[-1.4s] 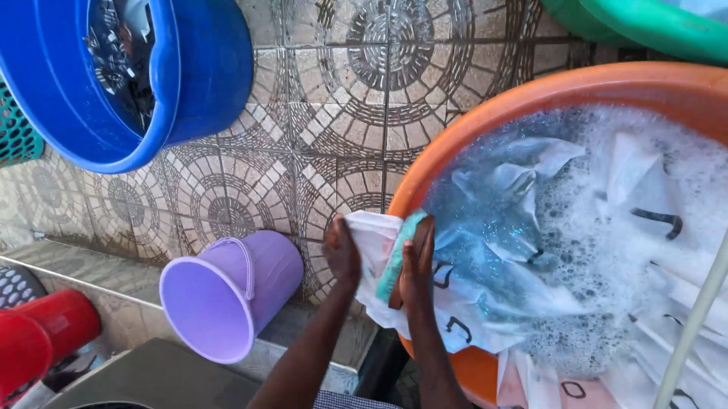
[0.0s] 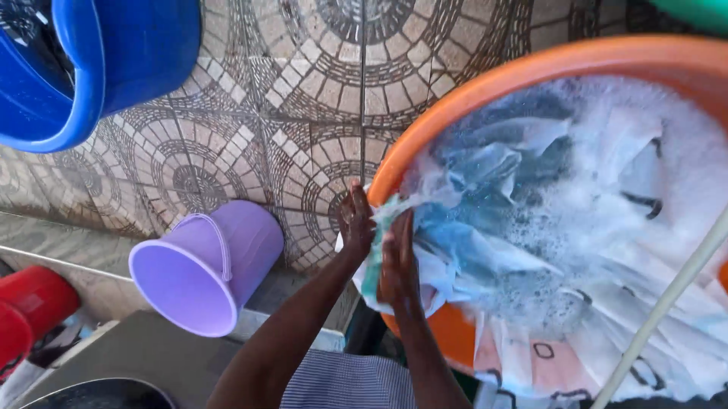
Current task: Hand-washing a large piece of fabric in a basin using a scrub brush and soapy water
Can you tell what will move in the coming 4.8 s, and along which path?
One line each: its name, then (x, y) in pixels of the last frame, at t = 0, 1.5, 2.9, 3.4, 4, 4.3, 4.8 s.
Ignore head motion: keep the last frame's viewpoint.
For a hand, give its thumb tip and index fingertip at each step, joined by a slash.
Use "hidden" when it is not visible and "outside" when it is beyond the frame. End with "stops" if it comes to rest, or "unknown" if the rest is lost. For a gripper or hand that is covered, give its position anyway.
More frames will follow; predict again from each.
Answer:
white fabric with square pattern: (535, 284) outside hidden outside outside outside outside
right hand: (395, 227)/(407, 205) outside unknown

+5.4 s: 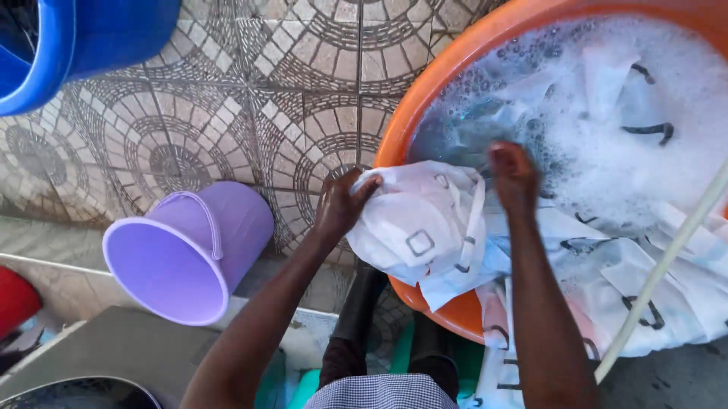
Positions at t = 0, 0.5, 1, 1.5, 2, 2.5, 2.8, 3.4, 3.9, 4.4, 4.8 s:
white fabric with square pattern: (489, 244) (470, 245) (480, 241) (514, 252) (521, 253) (526, 252) (525, 269) (544, 274) (534, 253) stops
scrub brush with teal bristles: hidden hidden hidden (430, 209) (404, 166) (389, 189) (404, 222) (398, 203) (393, 191) (390, 196) (406, 209)
left hand: (381, 180)/(366, 188) (374, 188)/(360, 202) (382, 188)/(364, 199) (375, 167)/(351, 151) (374, 137)/(380, 162) (373, 173)/(363, 148) (372, 177)/(367, 157) (318, 164)/(310, 159) (364, 183)/(360, 165) (363, 185)/(368, 175) (363, 204)/(362, 180)
right hand: (495, 156)/(496, 149) (537, 202)/(551, 190) (508, 236)/(526, 225) (428, 203)/(455, 182) (413, 154)/(424, 141) (413, 159)/(425, 146) (420, 187)/(427, 173) (411, 171)/(426, 158) (406, 152)/(418, 145) (393, 189)/(409, 174) (420, 180)/(425, 173)

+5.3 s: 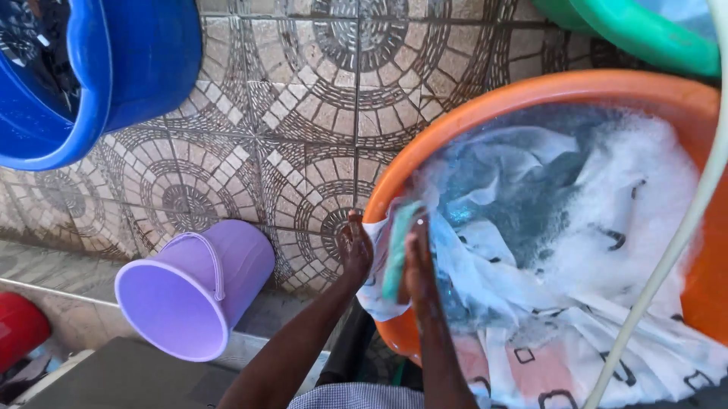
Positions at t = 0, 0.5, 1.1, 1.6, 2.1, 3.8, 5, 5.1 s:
white fabric with square pattern: (523, 301) (529, 304) (527, 303) (542, 314) (533, 299) (530, 323) (514, 343) (513, 344)
scrub brush with teal bristles: (400, 252) (384, 259) (385, 238) (522, 165) hidden hidden hidden hidden
left hand: (361, 239)/(359, 221) (356, 233)/(353, 218) (362, 239)/(351, 221) (360, 220)/(358, 212) (357, 217)/(368, 215) (442, 299)/(443, 304) (446, 309)/(446, 301) (442, 310)/(444, 304)
right hand: (410, 224)/(411, 213) (405, 227)/(402, 222) (401, 218)/(411, 204) (457, 212)/(464, 201) (659, 356)/(650, 335) outside unknown

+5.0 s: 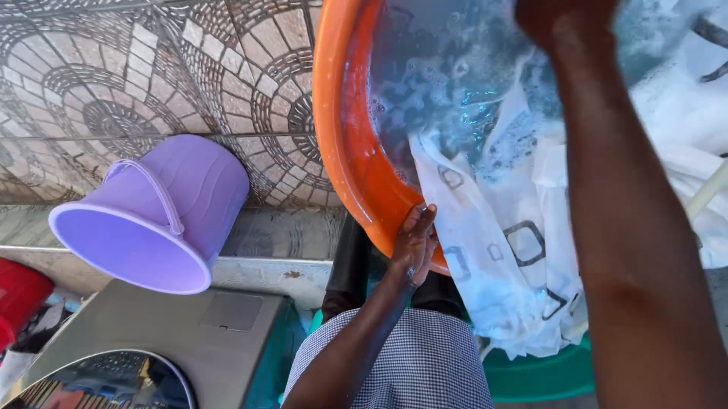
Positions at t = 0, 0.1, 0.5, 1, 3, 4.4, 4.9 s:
white fabric with square pattern: (518, 233) (516, 235) (582, 217) (583, 229) (606, 224) (600, 222) (583, 219)
scrub brush with teal bristles: hidden hidden (518, 69) (510, 259) (535, 164) (468, 197) (452, 186)
left hand: (433, 211)/(434, 200) (429, 213)/(432, 203) (421, 206)/(423, 204) (416, 164)/(416, 139) (466, 214)/(475, 177) (466, 147)/(473, 146) (441, 156)/(450, 141)

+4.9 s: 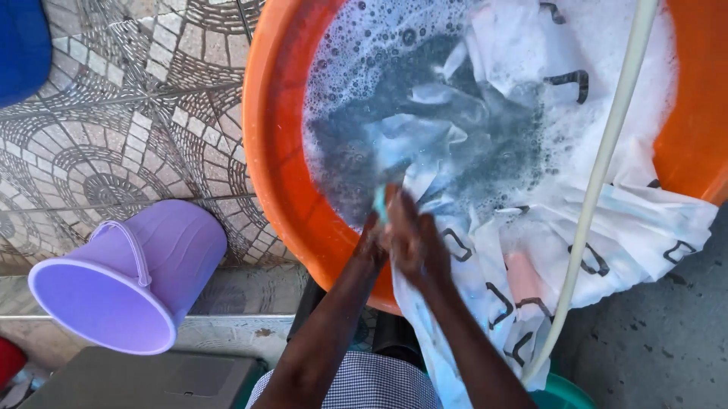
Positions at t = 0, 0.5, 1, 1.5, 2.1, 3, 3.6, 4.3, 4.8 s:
white fabric with square pattern: (535, 244) (530, 235) (535, 248) (527, 239) (519, 248) (521, 251) (505, 254) (525, 226) (531, 231)
scrub brush with teal bristles: (387, 210) (395, 203) (402, 196) (431, 170) (442, 246) (418, 257) (420, 232) (364, 185) (337, 203)
left hand: (401, 196)/(408, 182) (401, 181)/(408, 186) (403, 197)/(412, 201) (400, 183)/(413, 185) (395, 184)/(404, 186) (393, 217)/(390, 207) (349, 197)/(355, 200) (347, 184)/(373, 167) (362, 185)/(367, 181)
right hand: (392, 230)/(402, 193) (463, 175)/(482, 147) (402, 220)/(416, 183) (440, 173)/(458, 142) (461, 239)/(451, 221) (439, 243)/(423, 222) (424, 219)/(438, 193) (370, 213)/(380, 176) (345, 212)/(361, 170)

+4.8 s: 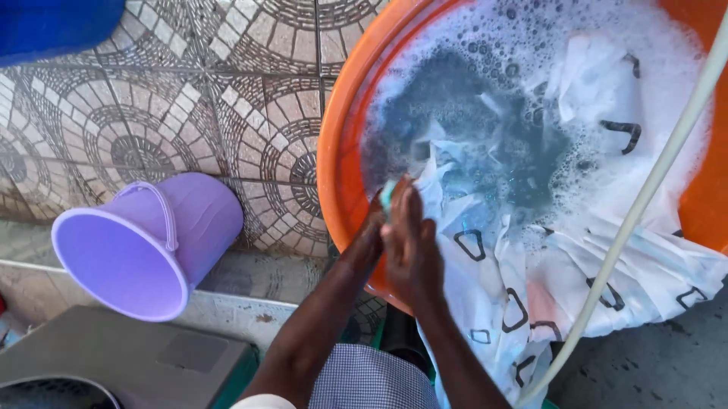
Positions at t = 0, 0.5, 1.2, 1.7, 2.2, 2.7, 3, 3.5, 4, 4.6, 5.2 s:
white fabric with square pattern: (546, 267) (505, 273) (498, 257) (502, 259) (498, 257) (493, 266) (487, 266) (498, 263) (499, 262) (492, 258) (493, 258)
scrub brush with teal bristles: (391, 204) (380, 232) (377, 160) (382, 169) (381, 171) (381, 144) (359, 177) (389, 179) (408, 190) (370, 219) (344, 225)
left hand: (394, 194)/(399, 191) (315, 149)/(323, 160) (307, 152)/(312, 143) (315, 156)/(333, 163) (304, 140)/(330, 157) (321, 166)/(313, 153) (263, 191)/(260, 182) (305, 122)/(326, 126) (331, 168)/(327, 150) (300, 132)/(306, 121) (316, 131)/(328, 144)
right hand: (397, 214)/(420, 179) (377, 205)/(403, 180) (384, 118)/(392, 123) (393, 147)/(387, 139) (372, 156)/(393, 143) (395, 112)/(398, 106) (360, 148)/(390, 127) (391, 143)/(417, 133) (404, 158)/(410, 161) (361, 199)/(382, 173) (357, 187)/(368, 162)

